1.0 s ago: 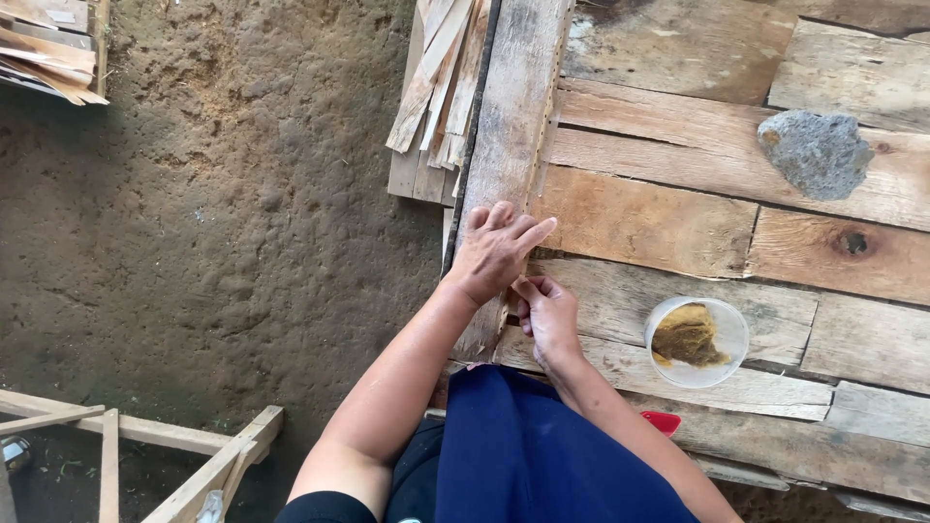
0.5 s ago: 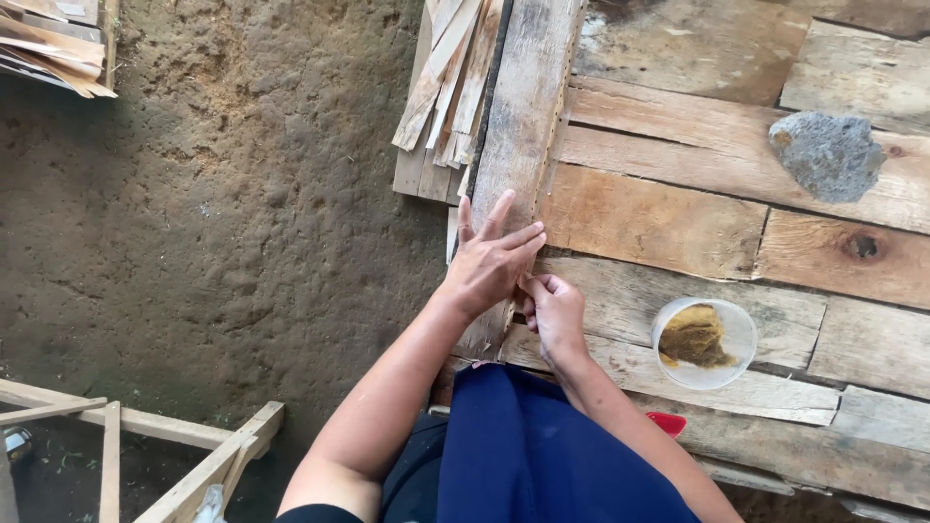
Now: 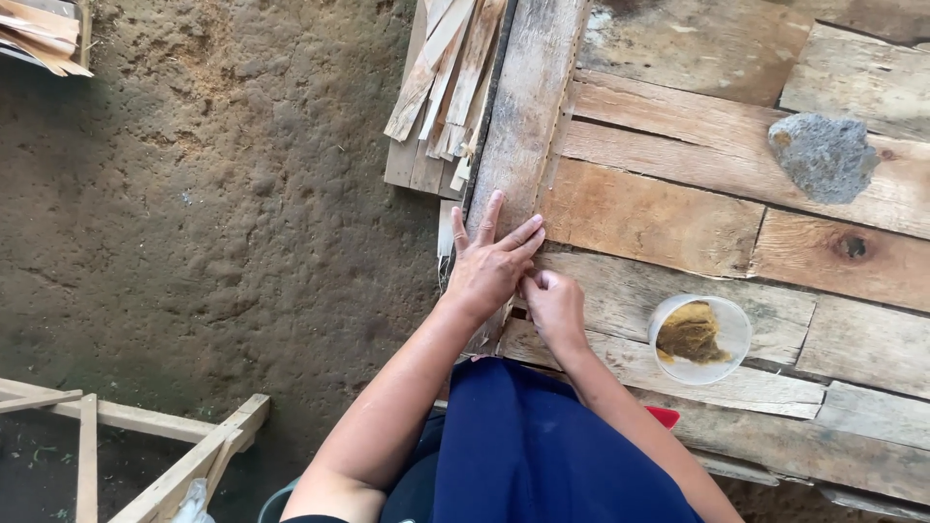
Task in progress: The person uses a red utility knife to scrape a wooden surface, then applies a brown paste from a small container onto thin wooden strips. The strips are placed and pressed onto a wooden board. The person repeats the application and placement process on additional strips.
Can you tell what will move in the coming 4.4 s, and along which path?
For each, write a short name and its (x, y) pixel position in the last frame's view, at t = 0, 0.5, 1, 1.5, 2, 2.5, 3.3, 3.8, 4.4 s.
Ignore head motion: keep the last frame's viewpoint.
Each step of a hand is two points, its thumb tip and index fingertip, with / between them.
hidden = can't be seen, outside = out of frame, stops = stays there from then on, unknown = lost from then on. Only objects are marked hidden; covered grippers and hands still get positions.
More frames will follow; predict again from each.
left hand: (530, 265)/(543, 234) (513, 273)/(531, 243) (503, 306)/(514, 287) (494, 322)/(510, 291) (514, 320)/(524, 283) (494, 321)/(507, 294) (498, 327)/(508, 297) (497, 319)/(497, 292) (488, 326)/(501, 293)
right hand: (525, 278)/(524, 293) (537, 257)/(539, 227) (531, 228)/(562, 176) (522, 245)/(572, 186) (523, 258)/(569, 208) (516, 251)/(560, 210) (511, 311)/(544, 250) (517, 235)/(522, 203) (502, 201)/(535, 158)

